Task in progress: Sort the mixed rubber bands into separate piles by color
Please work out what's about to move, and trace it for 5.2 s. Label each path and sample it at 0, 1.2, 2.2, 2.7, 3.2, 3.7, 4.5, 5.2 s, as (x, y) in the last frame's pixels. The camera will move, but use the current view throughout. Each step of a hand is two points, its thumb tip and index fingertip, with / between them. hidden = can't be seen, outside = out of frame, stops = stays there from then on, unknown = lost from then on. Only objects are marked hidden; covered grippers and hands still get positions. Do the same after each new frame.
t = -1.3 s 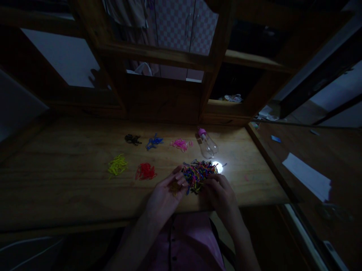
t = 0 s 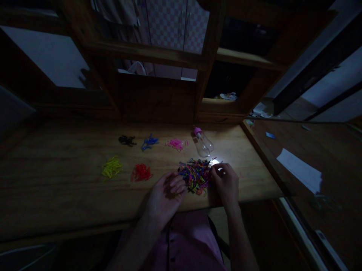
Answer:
bunch of yellow rubber bands: (171, 192) (172, 183) (84, 170) hidden hidden hidden hidden hidden
left hand: (176, 175)/(171, 178) (172, 171)/(176, 163) (65, 160)/(77, 151) unknown
right hand: (214, 168)/(214, 169) (216, 159)/(216, 159) (194, 166)/(191, 163) (255, 174)/(254, 171) (225, 164)/(222, 162) (227, 165)/(224, 160) (233, 167)/(232, 164) (233, 168)/(233, 165)

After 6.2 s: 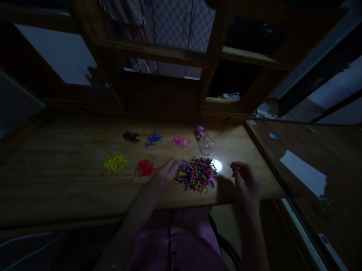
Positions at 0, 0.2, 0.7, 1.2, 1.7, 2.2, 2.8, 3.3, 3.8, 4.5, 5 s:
blue rubber band: (230, 165) (230, 165) (230, 165) (232, 168) (218, 173) hidden hidden hidden hidden hidden hidden
bunch of blue rubber bands: hidden hidden hidden hidden (176, 169) (187, 182) (162, 184) (161, 186) (161, 186) (167, 183) (143, 135)
left hand: (174, 172)/(186, 165) (172, 176)/(187, 170) (187, 190)/(191, 189) (184, 187)/(190, 189) (180, 172)/(181, 165) (184, 187)/(193, 181) (159, 179)/(165, 175) (161, 179)/(163, 177) (160, 178)/(163, 178) (167, 175)/(172, 166) (143, 128)/(146, 126)
right hand: (235, 168)/(234, 166) (235, 169)/(233, 166) (235, 169)/(233, 167) (237, 172)/(236, 169) (223, 177)/(223, 174) (199, 188)/(195, 183) (185, 158)/(185, 159) (196, 151)/(194, 150) (194, 153)/(193, 156) (194, 171)/(188, 157) (220, 189)/(220, 172)

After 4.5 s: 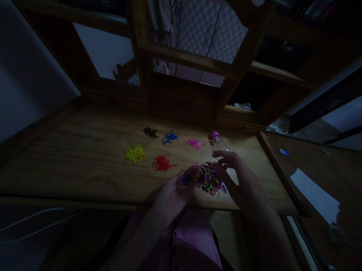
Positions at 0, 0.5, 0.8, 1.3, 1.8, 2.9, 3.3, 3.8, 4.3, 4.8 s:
bunch of blue rubber bands: (186, 180) (164, 132) hidden hidden hidden hidden hidden hidden hidden hidden
left hand: (186, 173)/(192, 164) (165, 126)/(169, 125) (168, 122)/(174, 128) (169, 120)/(178, 131) (155, 112)/(169, 118) (163, 149)/(168, 150) (173, 168)/(181, 165) (191, 185)/(194, 184) stops
right hand: (219, 171)/(214, 158) (240, 193)/(239, 177) (245, 197)/(244, 181) (246, 204)/(244, 188) (256, 210)/(251, 197) (229, 194)/(229, 190) (230, 195)/(230, 188) (233, 184)/(231, 181) (226, 187)/(223, 182) (234, 183)/(235, 179)

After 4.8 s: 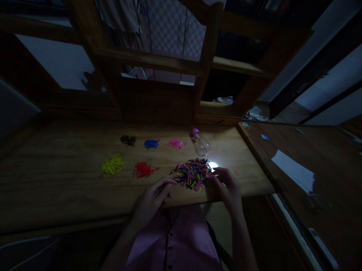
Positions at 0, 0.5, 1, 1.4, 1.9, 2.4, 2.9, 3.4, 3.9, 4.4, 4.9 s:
small bunch of pink rubber bands: (210, 175) (210, 176) (197, 186) (188, 185) (167, 178) (170, 144) (170, 142) hidden hidden hidden hidden
black rubber band: hidden hidden hidden (198, 186) (204, 183) (209, 185) (213, 190) (211, 188) (142, 146) hidden hidden
left hand: (171, 186)/(176, 183) (177, 185)/(180, 184) (193, 190)/(197, 185) (189, 184)/(190, 183) (166, 178)/(165, 175) (170, 146)/(172, 145) (169, 145)/(173, 139) (198, 177)/(198, 171) (141, 151)/(142, 147) (137, 143)/(143, 138) (160, 162)/(164, 159)
right hand: (213, 176)/(214, 171) (212, 177)/(212, 173) (198, 186)/(201, 187) (200, 185)/(203, 185) (207, 184)/(209, 182) (212, 188)/(214, 186) (217, 192)/(218, 190) (216, 191)/(212, 191) (212, 192)/(212, 183) (224, 194)/(223, 188) (221, 192)/(220, 188)

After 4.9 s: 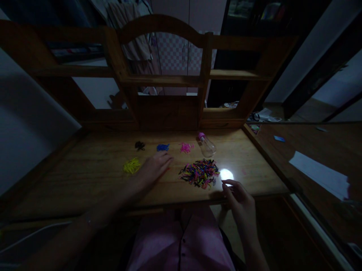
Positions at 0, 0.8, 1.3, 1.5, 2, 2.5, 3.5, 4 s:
black rubber band: hidden hidden hidden hidden (186, 163) (186, 165) (189, 166) (164, 169)
left hand: (170, 161)/(173, 159) (184, 167)/(187, 164) (185, 168)/(185, 168) (184, 168)/(184, 168) (185, 164)/(187, 163) (184, 166)/(185, 165) (189, 166)/(189, 167) (162, 170)/(160, 169)
right hand: (226, 186)/(225, 184) (225, 191)/(223, 189) (225, 192)/(224, 190) (225, 192)/(223, 189) (224, 192)/(222, 190) (225, 191)/(223, 190) (213, 186)/(211, 185) (179, 185)/(182, 179)

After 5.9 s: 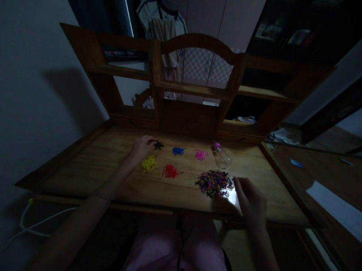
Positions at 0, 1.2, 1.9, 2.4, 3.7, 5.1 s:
small bunch of black rubber bands: hidden hidden (198, 176) (193, 177) (212, 191) (148, 144)
left hand: (157, 143)/(158, 142) (199, 185)/(199, 182) (196, 178)/(200, 176) (192, 181)/(195, 180) (213, 183)/(220, 179) (146, 139)/(152, 139)
right hand: (236, 181)/(234, 183) (227, 187)/(225, 185) (232, 186)/(230, 186) (233, 185)/(231, 184) (226, 191)/(223, 185) (211, 178)/(208, 178)

